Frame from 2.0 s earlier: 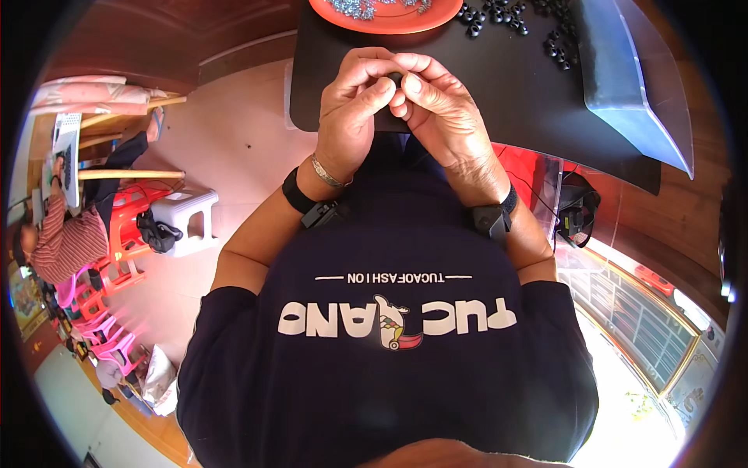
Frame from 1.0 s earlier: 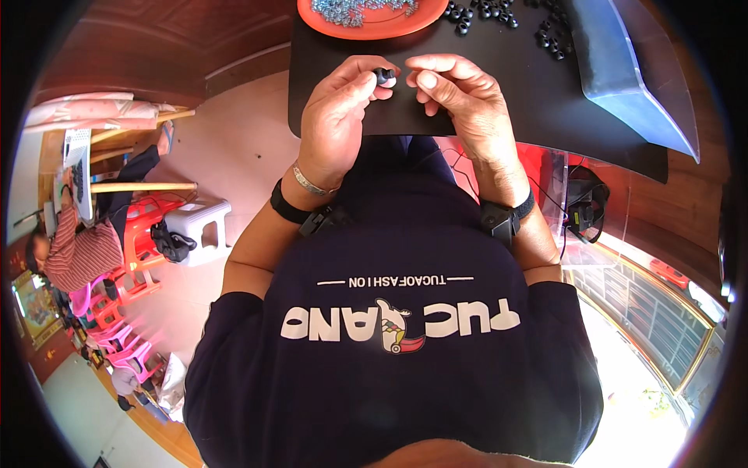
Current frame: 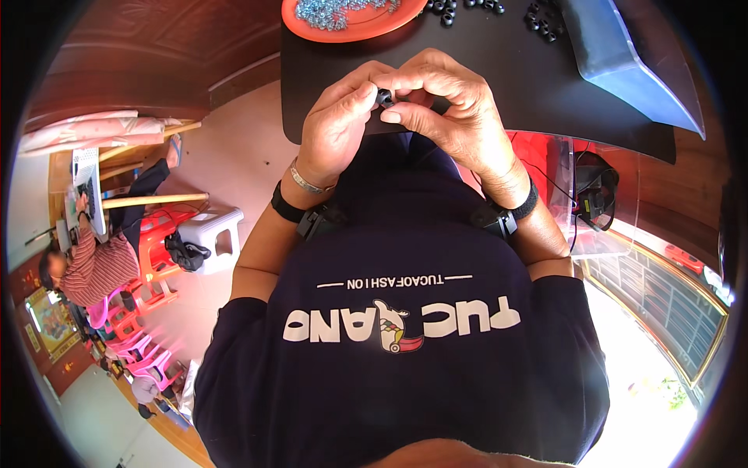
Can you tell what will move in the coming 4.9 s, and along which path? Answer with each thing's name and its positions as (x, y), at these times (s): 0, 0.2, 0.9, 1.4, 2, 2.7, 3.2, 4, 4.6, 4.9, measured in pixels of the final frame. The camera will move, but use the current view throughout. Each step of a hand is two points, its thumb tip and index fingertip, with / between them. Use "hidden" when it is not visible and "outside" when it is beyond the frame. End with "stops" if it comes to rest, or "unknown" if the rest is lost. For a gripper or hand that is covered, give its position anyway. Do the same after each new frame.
left hand: (370, 85)/(406, 90) (364, 83)/(401, 84) (369, 90)/(411, 91) (372, 86)/(409, 90) (366, 85)/(399, 90) (371, 91)/(394, 89) (368, 84)/(390, 90) (360, 77)/(385, 79) (368, 78)/(387, 88) (361, 86)/(373, 100)
right hand: (389, 117)/(383, 88) (389, 118)/(385, 85) (385, 122)/(383, 89) (389, 114)/(389, 93) (389, 117)/(383, 89) (386, 116)/(379, 87) (381, 112)/(379, 86) (386, 98)/(383, 76) (388, 100)/(381, 80) (520, 33)/(528, 20)

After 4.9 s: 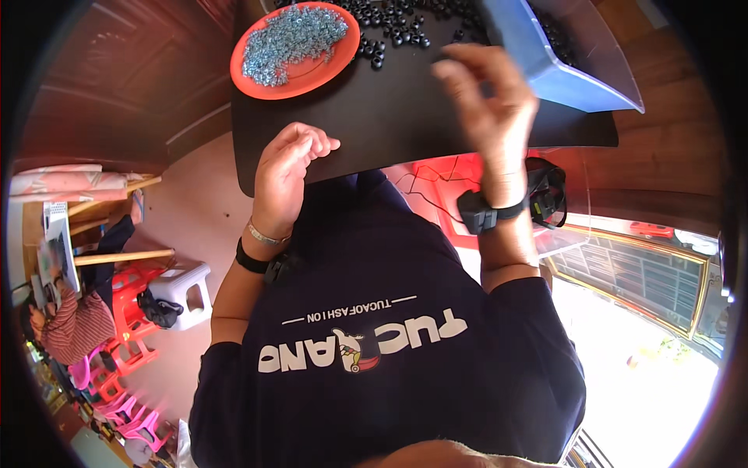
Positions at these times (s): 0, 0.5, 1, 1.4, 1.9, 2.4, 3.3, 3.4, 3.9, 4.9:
black round cord lock shell: hidden hidden hidden hidden (331, 110) (326, 114) (336, 121) (337, 125) (339, 126) (332, 123)
left hand: (307, 136)/(319, 148) (310, 134)/(321, 146) (309, 132)/(320, 142) (306, 130)/(322, 138) (318, 107)/(342, 110) (304, 114)/(332, 107) (316, 122)/(335, 124) (321, 122)/(342, 122) (329, 128)/(343, 124) (314, 122)/(336, 121)
right hand: (445, 66)/(452, 52) (483, 30)/(484, 21) (423, 35)/(423, 28) (412, 36)/(410, 31) (340, 112)/(333, 103) (334, 131)/(326, 105) (338, 137)/(337, 116) (339, 137)/(338, 117) (336, 143)/(339, 113) (331, 140)/(335, 115)

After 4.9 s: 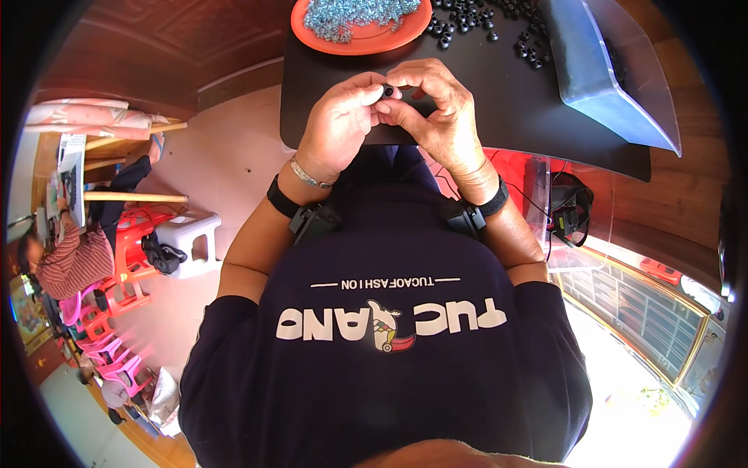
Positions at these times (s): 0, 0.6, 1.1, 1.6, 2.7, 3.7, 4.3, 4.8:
black round cord lock shell: (388, 90) (373, 85) (381, 89) (378, 89) (373, 90) (381, 100) stops

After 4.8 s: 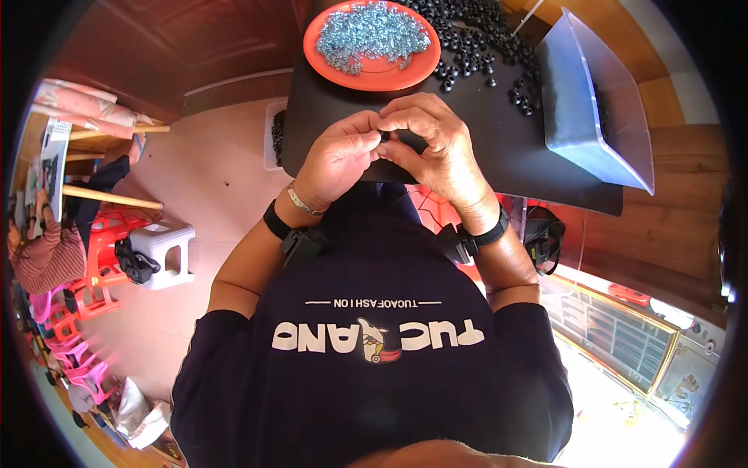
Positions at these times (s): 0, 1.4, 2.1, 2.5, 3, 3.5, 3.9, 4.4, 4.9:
black round cord lock shell: (385, 136) (387, 128) (380, 118) (376, 123) stops
small metal spring: hidden (388, 44) (384, 115) hidden hidden hidden hidden hidden hidden
black cord lock plunger: hidden hidden hidden hidden hidden hidden (459, 59) (429, 113) (431, 119)
right hand: (386, 144)/(390, 122) (397, 39)/(389, 39) (393, 117)/(388, 115) (385, 128)/(385, 119) (429, 87)/(428, 82) (457, 55)/(457, 49) (466, 63)/(458, 53) (439, 119)/(430, 102) (444, 120)/(423, 107)

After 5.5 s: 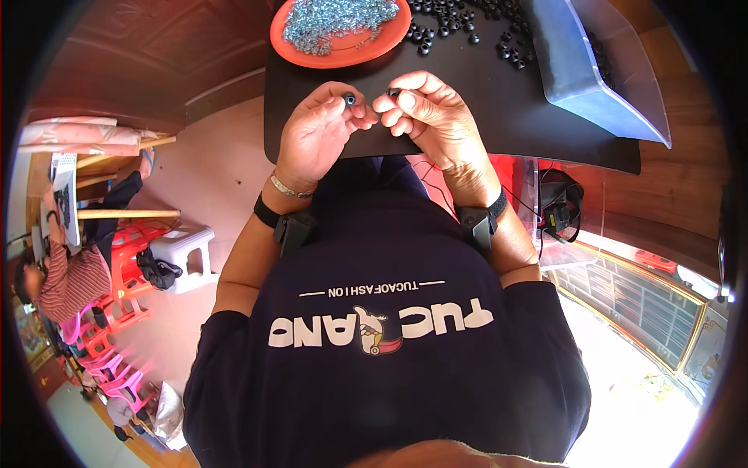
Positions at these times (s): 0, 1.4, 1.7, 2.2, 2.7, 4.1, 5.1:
black round cord lock shell: (349, 98) (361, 106) (357, 105) (359, 104) (362, 102) (363, 109) hidden
black cord lock plunger: (394, 92) (369, 111) (363, 109) hidden hidden hidden hidden
left hand: (332, 98)/(356, 97) (351, 110)/(369, 101) (348, 107)/(365, 96) (350, 108)/(367, 97) (354, 105)/(371, 99) (348, 102)/(369, 95) (354, 102)/(365, 116)
right hand: (409, 92)/(392, 86) (376, 115)/(373, 105) (373, 114)/(370, 107) (374, 105)/(363, 82) (376, 107)/(366, 83) (364, 120)/(361, 102) (617, 48)/(623, 41)

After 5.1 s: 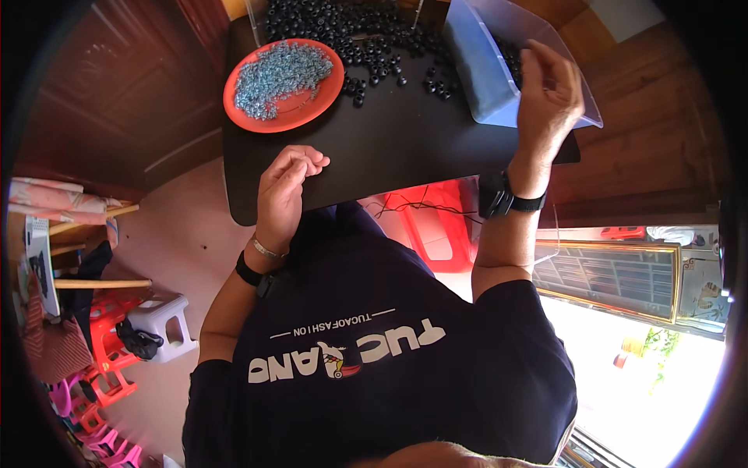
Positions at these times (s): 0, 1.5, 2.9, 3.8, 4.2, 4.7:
small metal spring: hidden hidden hidden (315, 115) (306, 157) hidden
left hand: (300, 161)/(311, 172) (295, 158)/(313, 156) (290, 158)/(307, 153) (293, 157)/(309, 155) (296, 161)/(315, 154) (290, 157)/(308, 157)
right hand: (525, 53)/(530, 44) (320, 163)/(312, 148) (318, 113)/(313, 106) (322, 117)/(321, 114) (310, 161)/(309, 159) (301, 158)/(303, 152)

